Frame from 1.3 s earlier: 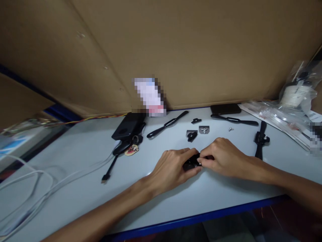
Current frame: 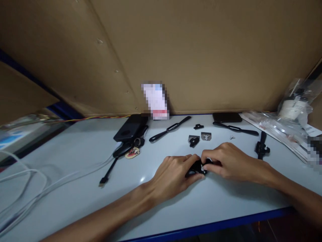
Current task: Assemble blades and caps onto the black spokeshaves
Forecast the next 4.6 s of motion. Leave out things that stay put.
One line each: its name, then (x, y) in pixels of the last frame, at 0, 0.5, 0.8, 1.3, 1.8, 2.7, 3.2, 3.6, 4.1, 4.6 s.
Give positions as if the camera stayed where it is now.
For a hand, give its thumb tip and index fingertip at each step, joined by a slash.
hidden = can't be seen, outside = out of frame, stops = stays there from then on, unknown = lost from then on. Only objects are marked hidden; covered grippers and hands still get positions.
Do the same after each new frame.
black spokeshave: (200, 167) (202, 167) (202, 167) (201, 168) (200, 169) (236, 154) stops
black spokeshave: (235, 128) (235, 128) (235, 128) (235, 128) (235, 128) (234, 129) (234, 129) (210, 154) (200, 180) (193, 176)
left hand: (203, 174)/(196, 167) (203, 176)/(198, 164) (195, 169)/(202, 165) (195, 168)/(201, 166) (193, 168)/(198, 169) (177, 136)/(179, 133) (178, 138)/(183, 136) (175, 136)/(184, 131) (194, 170)/(203, 160) (202, 188)/(205, 161)
right hand: (206, 167)/(204, 171) (215, 166)/(212, 165) (216, 164)/(217, 168) (212, 168)/(208, 169) (202, 173)/(202, 171) (248, 130)/(243, 130) (247, 131)/(243, 130) (229, 155)/(227, 156) (223, 143)/(223, 144) (236, 159)/(229, 151)

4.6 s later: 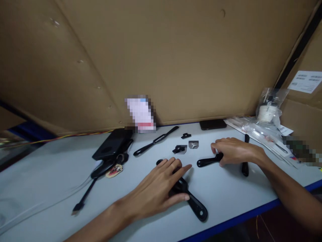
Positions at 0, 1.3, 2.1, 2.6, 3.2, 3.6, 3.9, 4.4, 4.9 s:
black spokeshave: (223, 157) (222, 140) (219, 141) stops
black spokeshave: (180, 186) (187, 175) stops
slotted steel blade: (193, 144) (193, 144) (193, 144) (195, 150) (195, 151) (203, 153) (204, 152) (206, 153) (201, 148)
slotted steel blade: (181, 149) (181, 149) (181, 149) (181, 149) (181, 149) (176, 155) (177, 153) stops
small black cap: (177, 150) (177, 150) (177, 150) (176, 149) (163, 147) stops
small silver thumbscrew: (193, 146) (193, 146) (193, 146) (196, 149) (200, 153) (203, 156) (204, 155) (206, 156) hidden
left hand: (189, 197)/(192, 169) (184, 181)/(186, 172) (184, 180)/(187, 169) (168, 161)/(181, 154) (175, 163)/(182, 149) (172, 158)/(179, 150) (175, 161)/(181, 151) (177, 164)/(183, 159) (179, 166)/(185, 157)
right hand: (222, 163)/(216, 157) (219, 140)/(219, 141) (202, 144)/(200, 144) (196, 155)/(194, 159) (196, 157)/(194, 159) (204, 153)/(200, 149) (205, 155)/(202, 151) (209, 156)/(210, 154) (203, 150)/(204, 152)

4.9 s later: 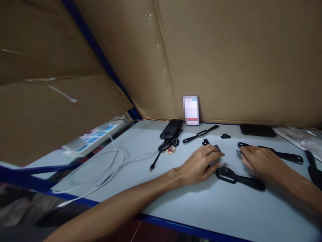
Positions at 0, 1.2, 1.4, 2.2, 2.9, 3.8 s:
slotted steel blade: (240, 153) (239, 161) (236, 160) (236, 154) (229, 164) (227, 164)
small silver thumbscrew: hidden hidden (236, 162) (251, 160) (264, 158) (264, 158)
left hand: (220, 164)/(226, 157) (222, 171)/(235, 163) (220, 171)/(230, 165) (224, 179)/(224, 170) (228, 181)/(213, 173) (226, 181)/(212, 173)
right hand: (244, 155)/(243, 158) (234, 152)/(230, 156) (234, 154)/(232, 155) (236, 157)/(234, 151) (231, 164)/(227, 159) (229, 162)/(227, 162)

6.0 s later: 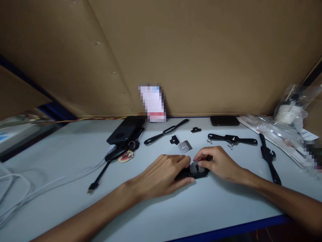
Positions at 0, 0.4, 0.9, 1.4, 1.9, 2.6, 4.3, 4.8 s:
slotted steel blade: (197, 168) (197, 169) (197, 167) (210, 154) (208, 151) (199, 161) (198, 165) (198, 165)
left hand: (195, 178)/(184, 173) (189, 172)/(184, 171) (190, 172)/(185, 171) (190, 172)/(186, 171) (192, 179)/(185, 172) (190, 174)/(192, 166) unknown
right hand: (200, 163)/(193, 163) (199, 164)/(193, 166) (202, 163)/(195, 165) (209, 149)/(210, 150) (207, 149)/(209, 147) (201, 160)/(199, 153) (236, 142)/(235, 147) (223, 141)/(222, 144)

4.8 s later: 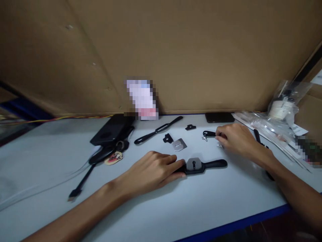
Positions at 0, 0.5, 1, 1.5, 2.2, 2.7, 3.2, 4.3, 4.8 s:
small black cap: (190, 127) (191, 127) (199, 147) (194, 165) stops
small silver thumbscrew: (220, 145) (220, 145) (220, 145) (220, 145) (220, 145) (219, 145) (215, 145) (190, 160) (189, 160)
right hand: (219, 138)/(218, 141) (194, 129)/(190, 126) (199, 147)/(197, 145) (195, 162)/(190, 164) (211, 133)/(209, 136) (224, 146)/(222, 146) (215, 148)/(215, 151) (191, 157)/(192, 164) (189, 158)/(191, 165)

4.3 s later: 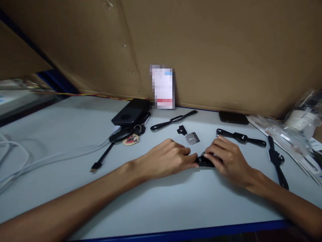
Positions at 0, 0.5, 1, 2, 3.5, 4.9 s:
left hand: (199, 164)/(188, 160) (199, 165)/(196, 156) (200, 169)/(199, 157) (200, 168)/(205, 154) (201, 169)/(202, 156) (201, 168)/(202, 156)
right hand: (206, 152)/(205, 159) (204, 153)/(204, 160) (206, 154)/(205, 158) (205, 158)/(209, 158) (211, 154)/(219, 164) (208, 156)/(215, 168)

